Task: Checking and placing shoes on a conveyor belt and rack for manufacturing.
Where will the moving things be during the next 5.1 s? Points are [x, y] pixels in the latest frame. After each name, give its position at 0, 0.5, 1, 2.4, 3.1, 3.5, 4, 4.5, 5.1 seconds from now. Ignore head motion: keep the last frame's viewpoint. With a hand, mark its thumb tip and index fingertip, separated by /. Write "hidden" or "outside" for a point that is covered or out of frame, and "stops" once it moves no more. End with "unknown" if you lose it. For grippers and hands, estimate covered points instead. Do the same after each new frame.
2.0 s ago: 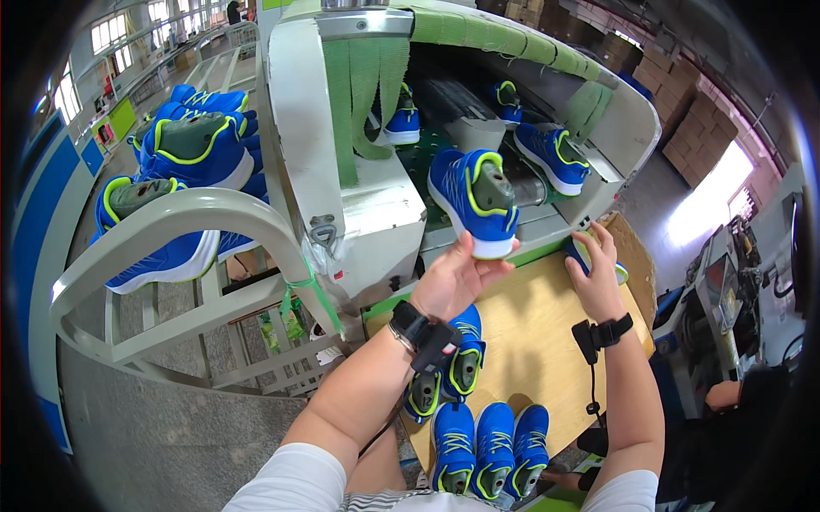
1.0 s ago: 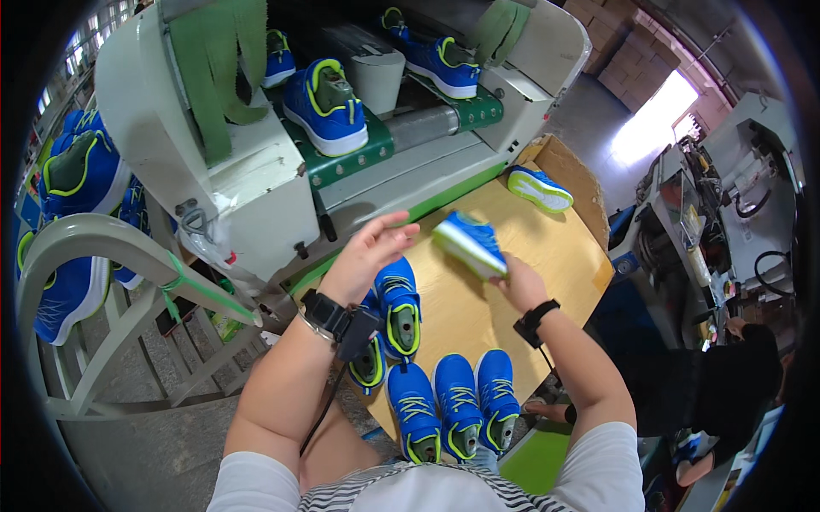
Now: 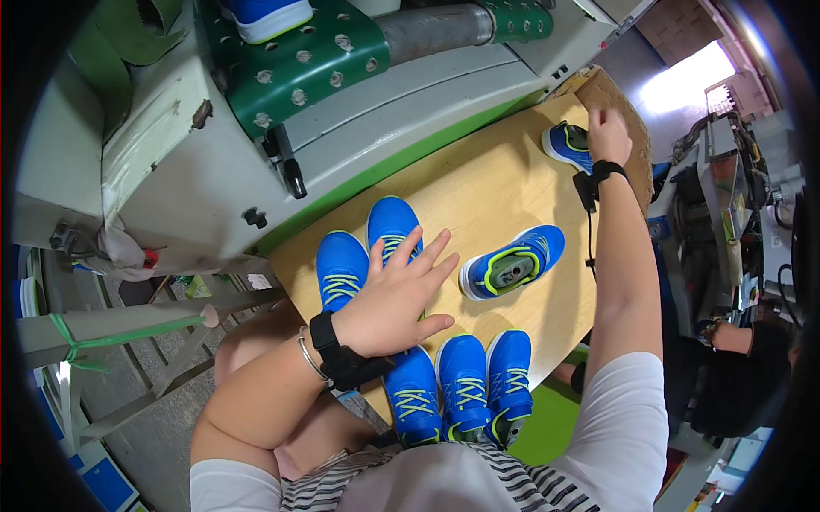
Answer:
blue sneaker with lime trim: [512, 262] [512, 262] [512, 262] [603, 278] outside stops
blue sneaker with lime trim: [570, 145] [481, 221] [474, 213] [263, 3] stops
blue sneaker with lime trim: hidden hidden [557, 200] [557, 200] [557, 200] [577, 221] [508, 261] [378, 311] [375, 324]
left hand: [445, 321]/[453, 257] [455, 310]/[440, 222] [424, 236]/[403, 185] [359, 157]/[404, 131] [345, 182]/[381, 155] [337, 187]/[380, 158] [464, 339]/[486, 280] [458, 336]/[475, 264] unknown
right hand: [586, 110]/[598, 116] [504, 183]/[490, 187] [458, 210]/[506, 175] [624, 278]/[637, 250] [515, 70]/[524, 19] [556, 252]/[574, 226] [532, 263]/[561, 213] [455, 285]/[483, 231] [448, 286]/[477, 234]

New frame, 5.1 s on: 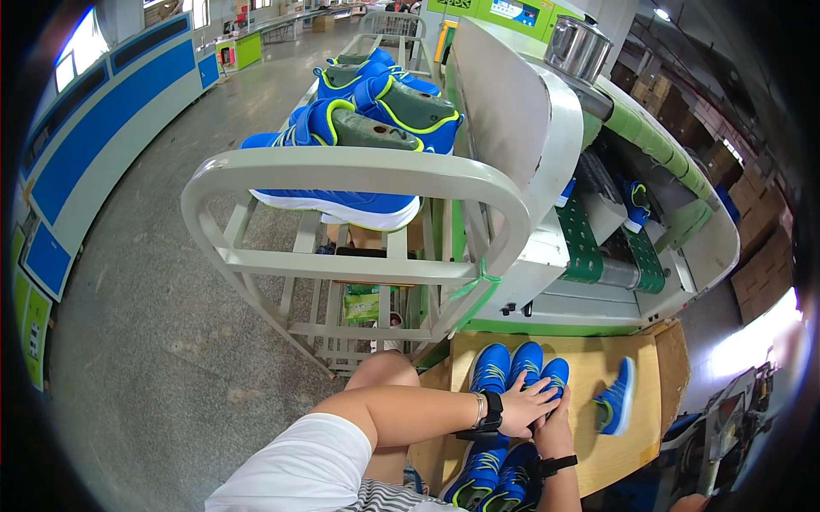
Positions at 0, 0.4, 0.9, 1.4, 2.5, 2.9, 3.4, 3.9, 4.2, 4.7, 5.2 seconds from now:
blue sneaker with lime trim: [553, 381] [575, 364] [593, 215] stops
blue sneaker with lime trim: [616, 397] [616, 397] [610, 368] [631, 349] [683, 254] [652, 231] stops
blue sneaker with lime trim: hidden hidden hidden hidden hidden hidden [635, 355] [643, 362] [655, 370] [577, 389] [618, 298]
right hand: [539, 408]/[569, 387] [537, 406]/[567, 382] [592, 397]/[621, 379] [636, 375]/[630, 362] [682, 288]/[695, 271] [612, 309]/[624, 283] [627, 375]/[640, 359] [621, 343]/[631, 343] [640, 386]/[662, 383] [568, 417]/[605, 387] [625, 324]/[650, 298]

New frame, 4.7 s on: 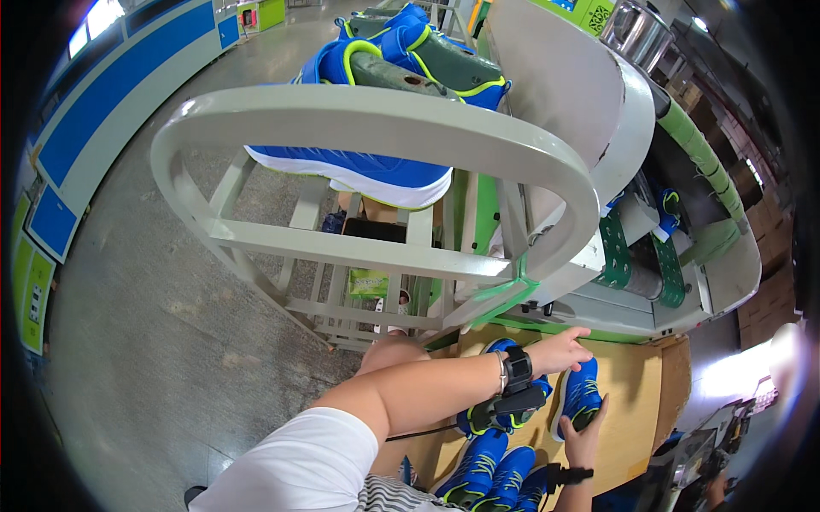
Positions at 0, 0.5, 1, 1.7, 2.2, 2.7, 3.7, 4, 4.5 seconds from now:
blue sneaker with lime trim: [579, 397] [645, 316] [629, 259] [612, 240] [612, 240] [612, 240] hidden hidden hidden
blue sneaker with lime trim: [528, 397] [528, 397] [532, 388] [678, 308] [653, 263] stops
blue sneaker with lime trim: [484, 407] [484, 407] [484, 407] [484, 407] [484, 407] [484, 407] [484, 407] [482, 413] [690, 314]
blue sneaker with lime trim: hidden hidden hidden [594, 367] [594, 367] [564, 381] [613, 308] [611, 290] [612, 235]
left hand: [592, 354]/[589, 335] [597, 348]/[598, 352] [595, 292]/[611, 291] [575, 304]/[591, 297] [581, 307]/[593, 297] [576, 320]/[575, 311] [595, 325]/[609, 332] [596, 318]/[611, 314] [595, 305]/[608, 282]
right hand: [564, 421]/[605, 395] [642, 340]/[669, 314] [510, 412]/[549, 374] [679, 338]/[688, 321] [639, 303]/[665, 286] [537, 399]/[578, 382] [533, 407]/[557, 372] [478, 417]/[515, 379] [687, 361]/[710, 334]

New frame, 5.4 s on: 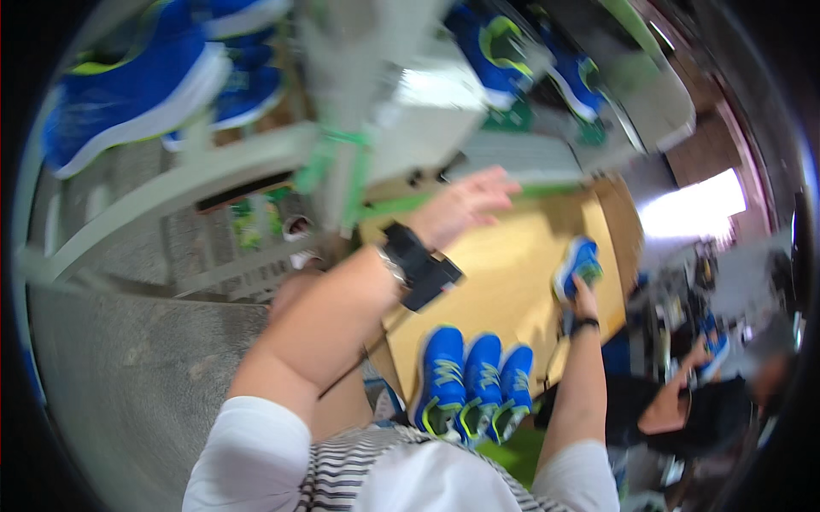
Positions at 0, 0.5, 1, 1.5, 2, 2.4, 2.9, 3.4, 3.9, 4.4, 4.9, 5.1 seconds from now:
blue sneaker with lime trim: [578, 269] [542, 243] [528, 162] [489, 110] [480, 100] [488, 69] [488, 69] [488, 69] [488, 69] [488, 69] hidden hidden
blue sneaker with lime trim: [512, 392] [512, 392] [512, 392] [523, 383] [668, 295] [611, 157] [576, 64] stops
blue sneaker with lime trim: hidden hidden hidden hidden [559, 284] [559, 284] [573, 306] [513, 370] [514, 362] [514, 364] [513, 357] [514, 356]
left hand: [501, 195]/[503, 173] [524, 250]/[514, 254] [493, 169]/[531, 185] [500, 166]/[507, 168] [487, 165]/[503, 170] [495, 167]/[514, 158] [495, 194]/[507, 186] [513, 320]/[517, 303] [458, 409]/[489, 408] [463, 405]/[491, 404] [473, 405]/[496, 402] [475, 404]/[497, 401]
right hand: [574, 274]/[576, 272] [566, 279]/[558, 266] [506, 378]/[529, 345] [489, 410]/[507, 398] [627, 265]/[621, 250] [600, 151]/[627, 139] [563, 309]/[579, 303] [494, 386]/[523, 360] [506, 376]/[530, 361] [510, 373]/[533, 358] stops

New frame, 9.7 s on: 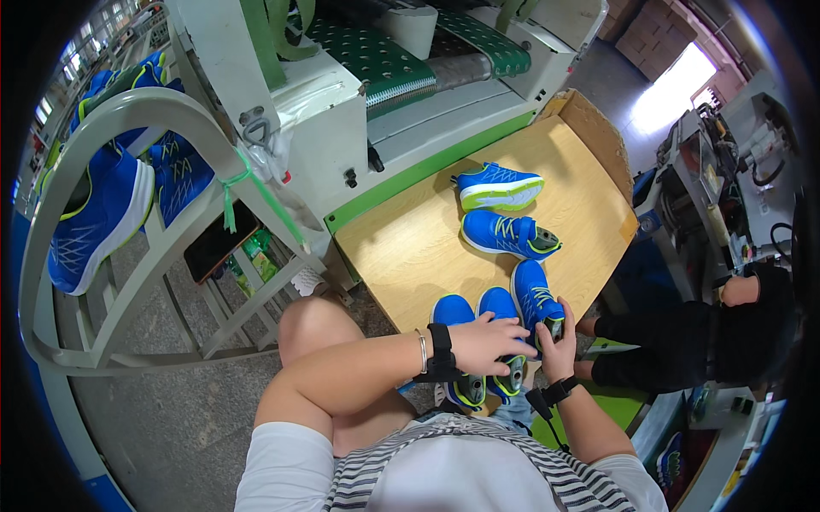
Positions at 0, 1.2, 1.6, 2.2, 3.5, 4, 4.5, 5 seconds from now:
blue sneaker with lime trim: [537, 302] [562, 308] [556, 310] [555, 322] [555, 322] [555, 322] [563, 302] [548, 297]
blue sneaker with lime trim: [497, 187] [458, 192] [435, 232] [450, 217] [375, 29] stops
blue sneaker with lime trim: [509, 234] [509, 234] [509, 234] [522, 219] [494, 10] stops
blue sneaker with lime trim: hidden hidden [542, 162] [542, 162] [518, 203] [555, 236] [544, 306] [544, 306]
left hand: [502, 373]/[531, 357] [456, 217]/[448, 185] [419, 220]/[402, 244] [457, 225]/[433, 199] [483, 272]/[472, 196] [546, 320]/[530, 235] [497, 404]/[515, 383] [513, 204]/[513, 155]
right hand: [540, 327]/[560, 301] [539, 329]/[559, 302] [548, 312]/[556, 295] [541, 240]/[550, 207] [560, 178]/[565, 157] [573, 340]/[579, 244] [560, 330]/[580, 301] [546, 330]/[571, 299]

